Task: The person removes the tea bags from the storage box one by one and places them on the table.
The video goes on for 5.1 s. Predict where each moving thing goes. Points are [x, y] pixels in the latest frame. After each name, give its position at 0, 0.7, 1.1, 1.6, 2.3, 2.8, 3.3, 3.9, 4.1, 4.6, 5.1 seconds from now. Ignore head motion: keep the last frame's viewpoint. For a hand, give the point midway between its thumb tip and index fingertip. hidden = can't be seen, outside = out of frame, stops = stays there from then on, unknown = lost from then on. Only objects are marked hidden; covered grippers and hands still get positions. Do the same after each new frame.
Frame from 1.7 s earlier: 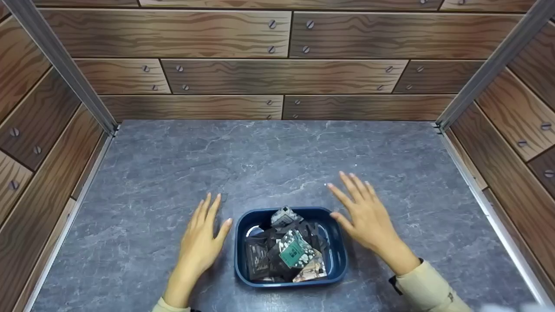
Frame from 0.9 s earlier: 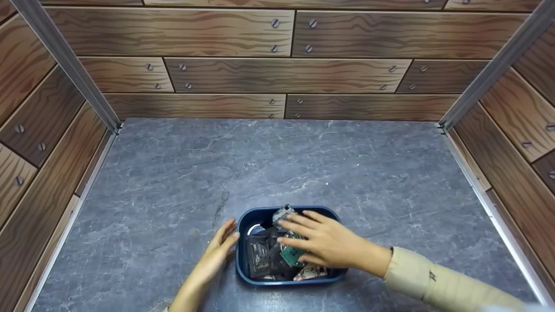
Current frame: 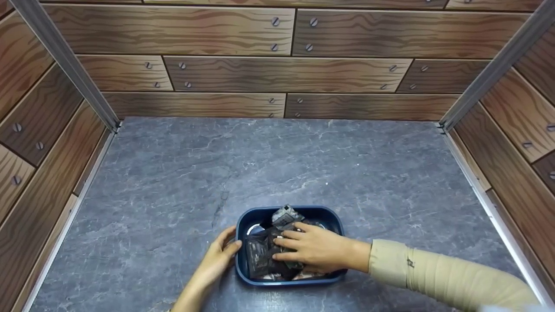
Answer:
green and black tea bag: [288, 251] [283, 237] [276, 212] [280, 180] [285, 162] [293, 156] stops
right hand: [294, 266] [285, 248] [282, 217] [285, 187] [290, 168] [296, 161] unknown

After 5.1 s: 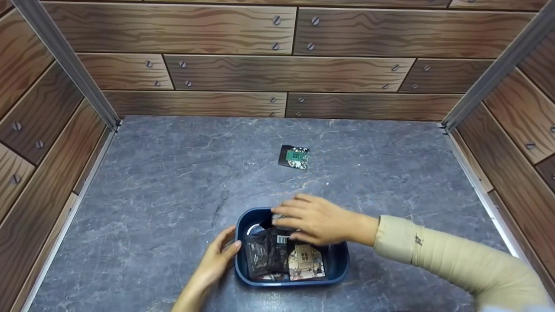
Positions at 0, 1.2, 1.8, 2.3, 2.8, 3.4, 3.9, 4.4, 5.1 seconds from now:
beige and black tea bag: [306, 261] [306, 269] [306, 269] [308, 269] [303, 259] [305, 228] [315, 193] [326, 173] [324, 158]
right hand: [290, 231] [310, 266] [307, 264] [309, 261] [306, 254] [311, 229] [320, 198] [330, 179] [327, 163]

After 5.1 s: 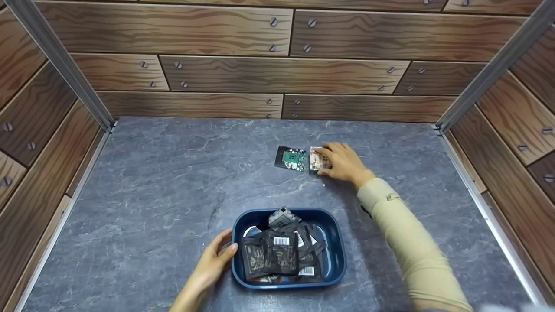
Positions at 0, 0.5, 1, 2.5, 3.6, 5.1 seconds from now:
right hand: [324, 165] [321, 164] [322, 166] [314, 187] [286, 251] [287, 263]

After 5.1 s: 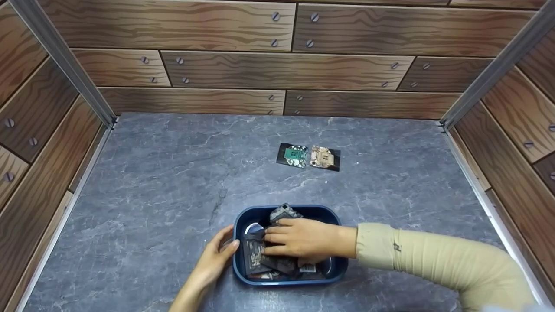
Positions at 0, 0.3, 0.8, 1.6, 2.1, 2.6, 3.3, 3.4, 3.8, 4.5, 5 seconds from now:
black tea bag with barcode: [281, 255] [279, 253] [288, 239] [329, 186] [348, 168] [355, 159] stops
right hand: [288, 259] [286, 257] [292, 242] [331, 192] [351, 174] [358, 164] [355, 163] [354, 163] [353, 164] [354, 163] [339, 173]

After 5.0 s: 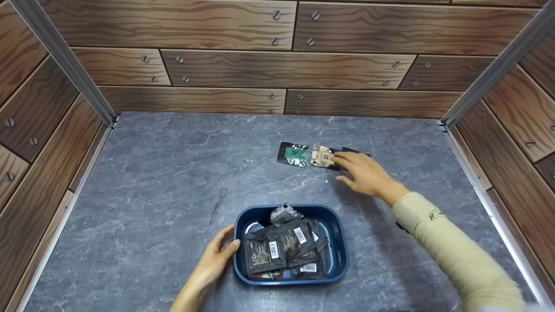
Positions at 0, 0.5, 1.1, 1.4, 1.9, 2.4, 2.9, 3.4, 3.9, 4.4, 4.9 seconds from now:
black tea bag with barcode: [265, 252] [265, 252] [265, 252] [265, 252] [260, 254] [260, 253] [260, 253] [265, 251] [278, 242] [298, 221] [319, 193]
right hand: [340, 172] [321, 191] [286, 231] [275, 254] [268, 264] [265, 260] [269, 260] [276, 260] [287, 251] [303, 229] [322, 202]

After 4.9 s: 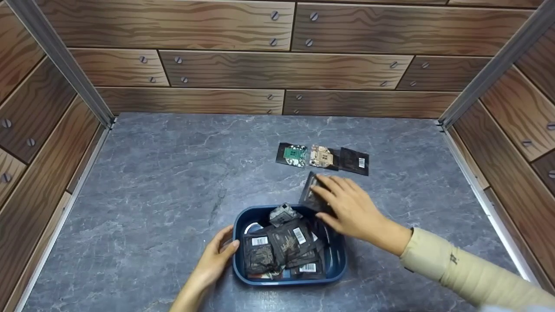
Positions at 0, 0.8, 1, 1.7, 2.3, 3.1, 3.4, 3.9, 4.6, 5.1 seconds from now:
black tea bag with barcode: [318, 193] [354, 167] [362, 162] [380, 158] [383, 159] stops
right hand: [321, 202] [356, 174] [364, 170] [382, 162] [385, 161] [382, 162] [383, 162] [373, 161] [350, 177] [330, 198]

